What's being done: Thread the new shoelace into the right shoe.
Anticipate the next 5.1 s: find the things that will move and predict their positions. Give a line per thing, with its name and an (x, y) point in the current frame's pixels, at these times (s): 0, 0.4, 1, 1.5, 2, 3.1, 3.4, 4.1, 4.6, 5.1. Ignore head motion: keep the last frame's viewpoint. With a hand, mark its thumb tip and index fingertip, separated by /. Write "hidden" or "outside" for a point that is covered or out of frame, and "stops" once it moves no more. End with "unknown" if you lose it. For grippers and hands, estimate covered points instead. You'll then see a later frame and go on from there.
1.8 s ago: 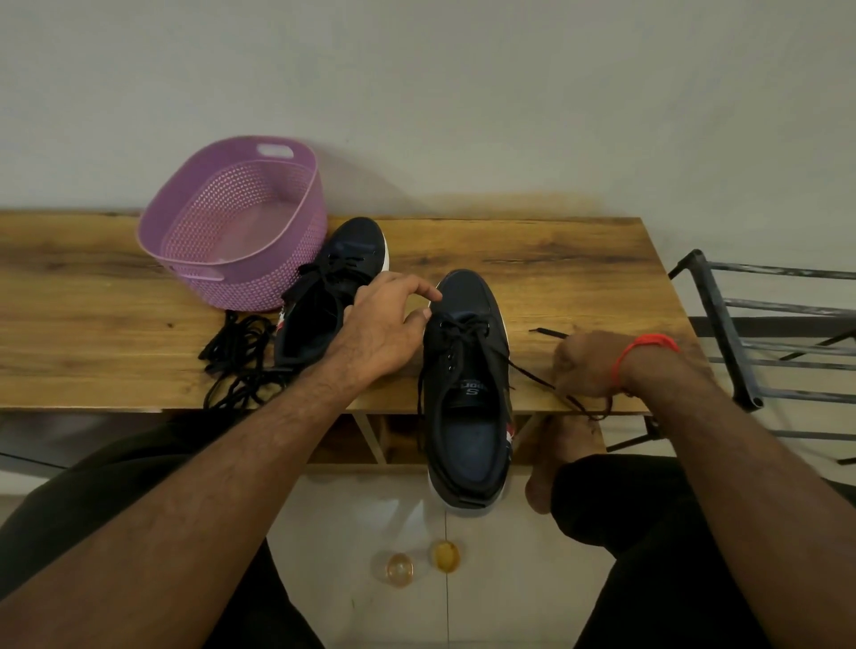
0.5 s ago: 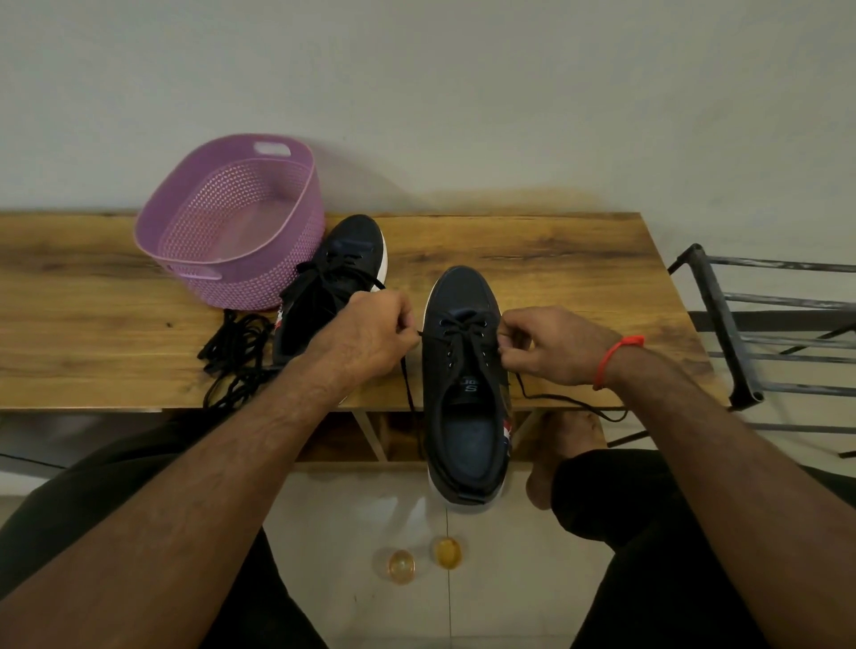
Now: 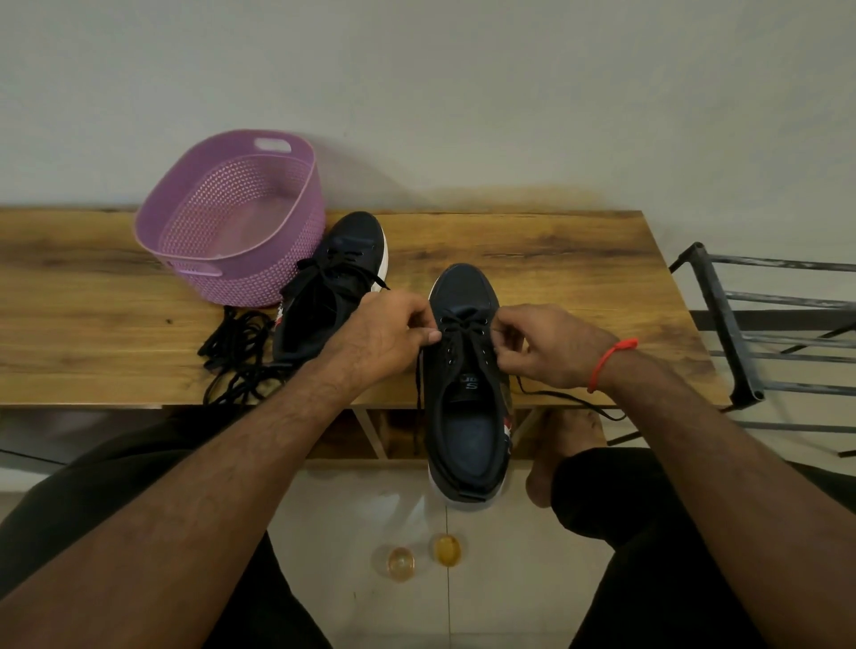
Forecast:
black flat shoelace: (467, 329) (464, 335) (472, 328) (507, 180) (582, 35) (589, 1) outside outside (553, 95) (552, 180)
left hand: (439, 329)/(434, 335) (414, 336)/(415, 340) (414, 279)/(457, 275) outside unknown
right hand: (494, 355)/(499, 352) (516, 360)/(521, 354) (506, 235)/(483, 251) outside unknown

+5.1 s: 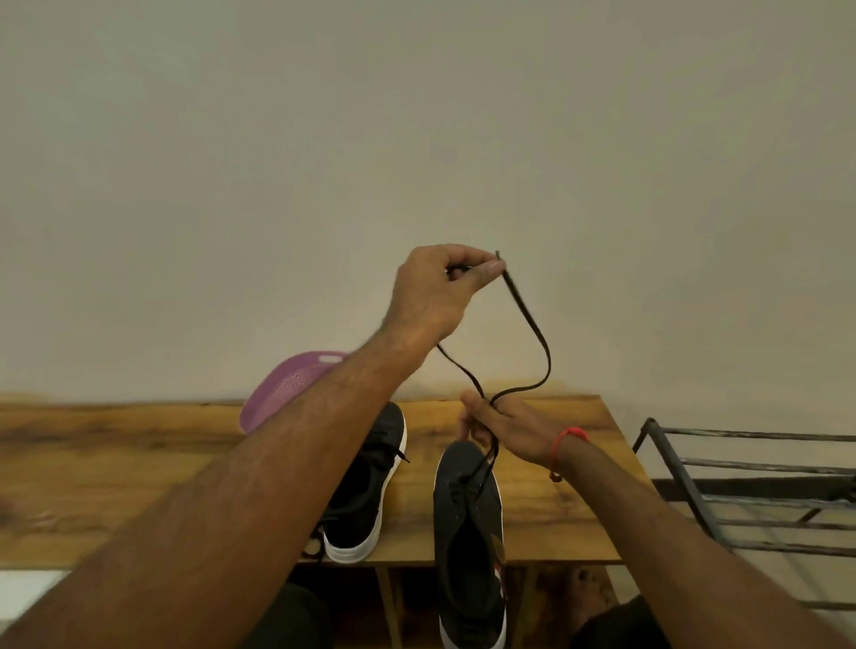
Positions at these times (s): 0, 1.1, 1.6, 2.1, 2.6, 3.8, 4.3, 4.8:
black flat shoelace: (490, 399) (494, 457) (497, 495) (473, 477) (464, 482) (458, 484) (451, 485) (449, 486)
left hand: (498, 261)/(497, 258) (480, 442)/(489, 449) (462, 453)/(432, 401) (422, 408)/(435, 416) (444, 428)/(450, 432) (466, 514)/(449, 494) (440, 509)/(440, 482) (439, 508)/(440, 482)
right hand: (462, 388)/(462, 440) (516, 386)/(501, 427) (476, 418)/(471, 437) (532, 410)/(532, 423) (477, 441)/(468, 447) (463, 486)/(457, 484) (456, 505)/(459, 503) (453, 510)/(460, 504)

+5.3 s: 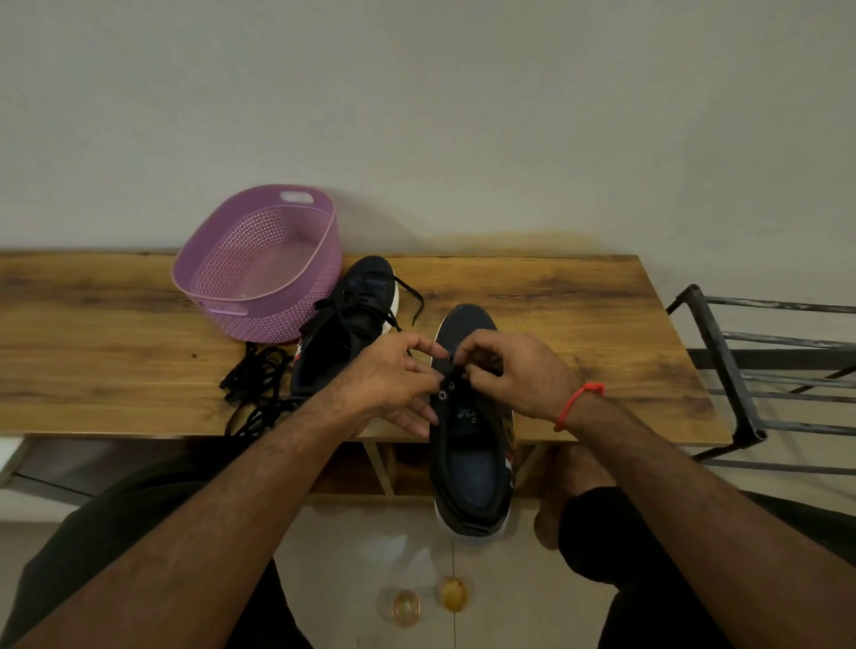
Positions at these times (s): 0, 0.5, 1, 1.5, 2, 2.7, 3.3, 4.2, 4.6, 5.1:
black flat shoelace: (455, 369) (453, 371) (458, 366) (457, 368) (428, 348) (403, 338) (423, 371) (462, 327) (467, 357) (447, 362)
left hand: (442, 386)/(444, 356) (439, 383)/(444, 356) (449, 377)/(448, 358) (452, 390)/(451, 370) (410, 325)/(418, 310) (300, 249)/(329, 258) (410, 353)/(394, 377) (419, 258)/(425, 249) (468, 303)/(464, 287) (408, 273)/(414, 263)
right hand: (464, 369)/(456, 362) (458, 379)/(456, 377) (461, 379)/(460, 372) (463, 379)/(464, 370) (443, 370)/(447, 363) (446, 398)/(448, 358) (446, 379)/(449, 352) (468, 344)/(462, 351) (470, 325)/(460, 313) (482, 316)/(471, 342)

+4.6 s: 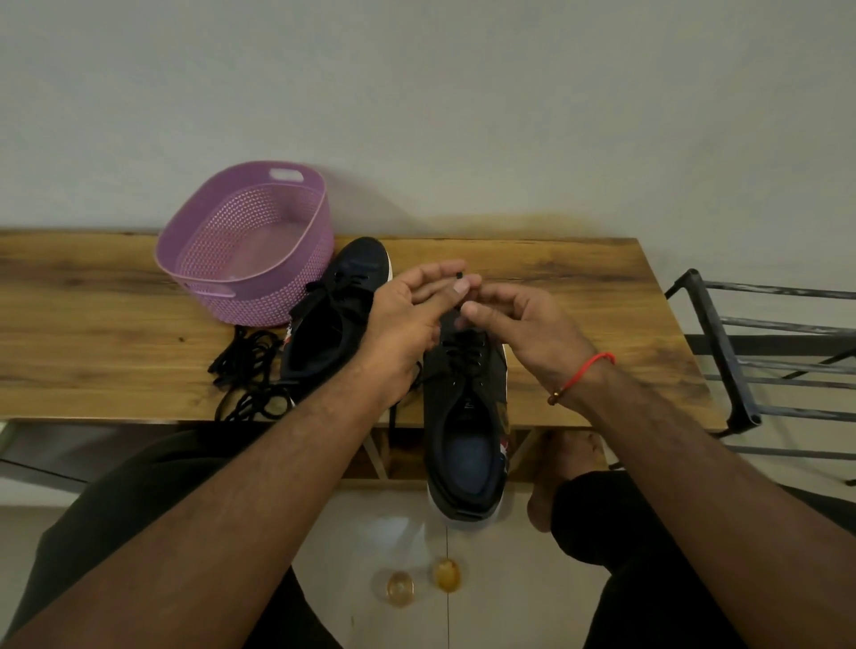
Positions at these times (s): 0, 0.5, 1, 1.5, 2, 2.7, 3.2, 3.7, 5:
black flat shoelace: (461, 341) (441, 347) (458, 332) (465, 351) (450, 360) (439, 363) (483, 364) (484, 360) (475, 353)
left hand: (463, 286)/(459, 269) (401, 254)/(407, 244) (454, 308)/(456, 285) (470, 298)/(466, 270) (428, 262)/(429, 265) (449, 311)/(445, 312) (481, 372)/(475, 372) (483, 369)/(472, 355) (469, 363)/(457, 320)
right hand: (465, 309)/(454, 296) (478, 299)/(465, 326) (515, 264)/(493, 272) (484, 286)/(461, 289) (481, 370)/(498, 375) (458, 375)/(476, 349) (495, 384)/(484, 381) (496, 345)/(494, 349) (490, 383)/(493, 380)

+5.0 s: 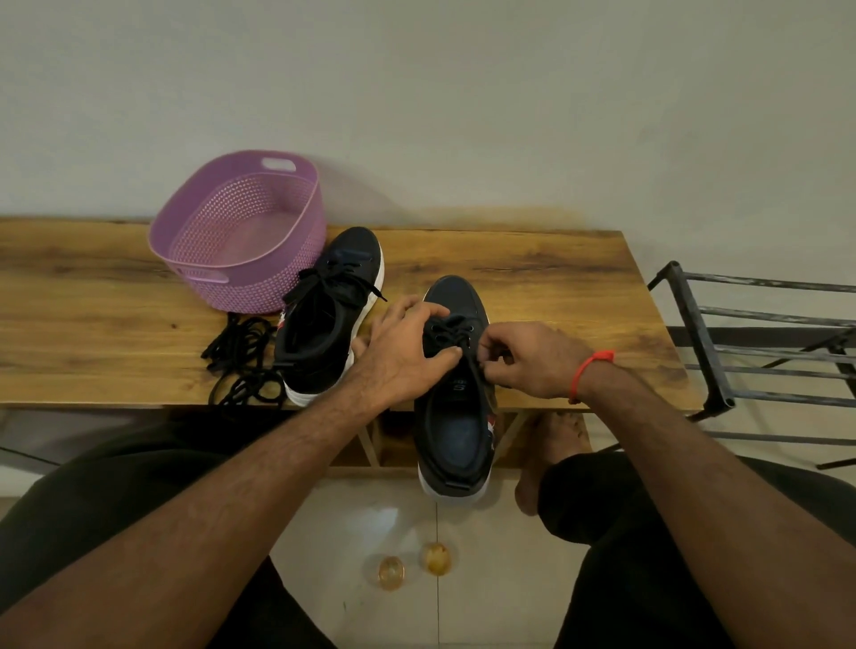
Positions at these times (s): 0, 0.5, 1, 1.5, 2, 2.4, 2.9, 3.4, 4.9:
black flat shoelace: (464, 337) (463, 338) (460, 337) (461, 345) (456, 342) (440, 346) (433, 355) (437, 353) (477, 310)
black sneaker with white sole: (456, 387) (456, 386) (454, 387) (455, 388) (454, 386) (453, 387) (452, 389) (451, 386) (511, 494)
left hand: (459, 346)/(447, 305) (457, 340)/(441, 307) (459, 347)/(446, 309) (425, 351)/(422, 336) (460, 360)/(432, 356) (429, 368)/(428, 369) (429, 368)/(427, 362) (429, 355)/(432, 360) (326, 14)/outside
right hand: (479, 366)/(482, 362) (475, 364)/(477, 358) (473, 361)/(474, 355) (523, 339)/(497, 334) (471, 328)/(457, 334) (445, 355)/(441, 347) (432, 359)/(438, 354) (435, 365)/(444, 346) outside

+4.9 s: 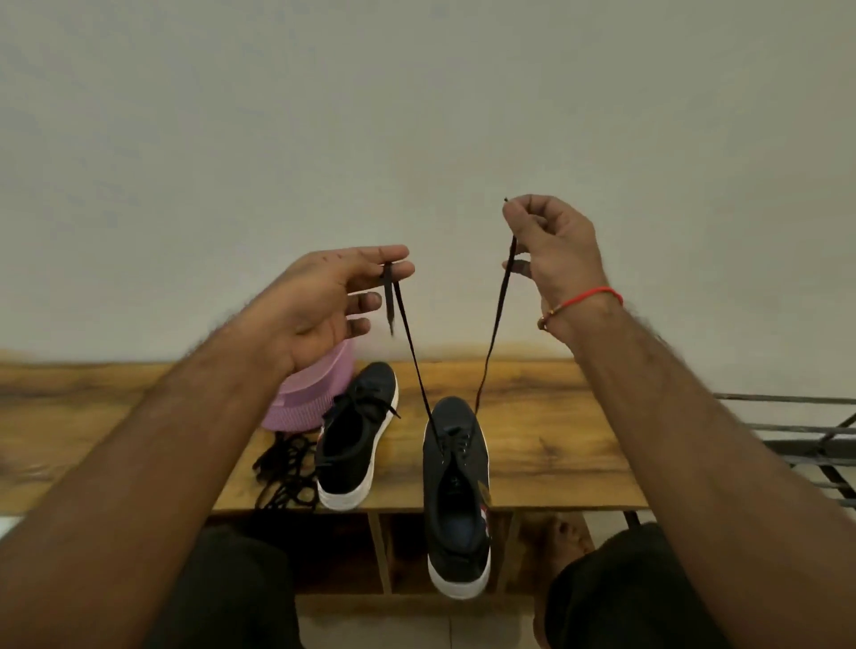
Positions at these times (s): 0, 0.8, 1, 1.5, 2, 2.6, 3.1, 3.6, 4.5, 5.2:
black flat shoelace: (455, 408) (460, 312) (463, 317) (454, 351) (450, 430) (446, 440) (445, 454) (441, 461) (415, 462) (409, 443)
black sneaker with white sole: (456, 491) (456, 491) (456, 491) (456, 491) (456, 491) (450, 464) (449, 468) stops
left hand: (376, 273)/(404, 259) (456, 149)/(448, 144) (467, 146)/(459, 147) (416, 186)/(415, 182) (422, 356)/(419, 349) (447, 445)/(441, 440) (441, 460)/(443, 459) (434, 458)/(441, 458) (417, 413)/(420, 420) (351, 371)/(367, 388)
right hand: (506, 207)/(508, 211) (479, 142)/(478, 147) (477, 136)/(477, 143) (482, 198)/(479, 203) (466, 362)/(461, 361) (453, 442)/(449, 441) (452, 456)/(453, 455) (441, 464)/(447, 463) (431, 470)/(439, 453) (434, 475)/(436, 453)

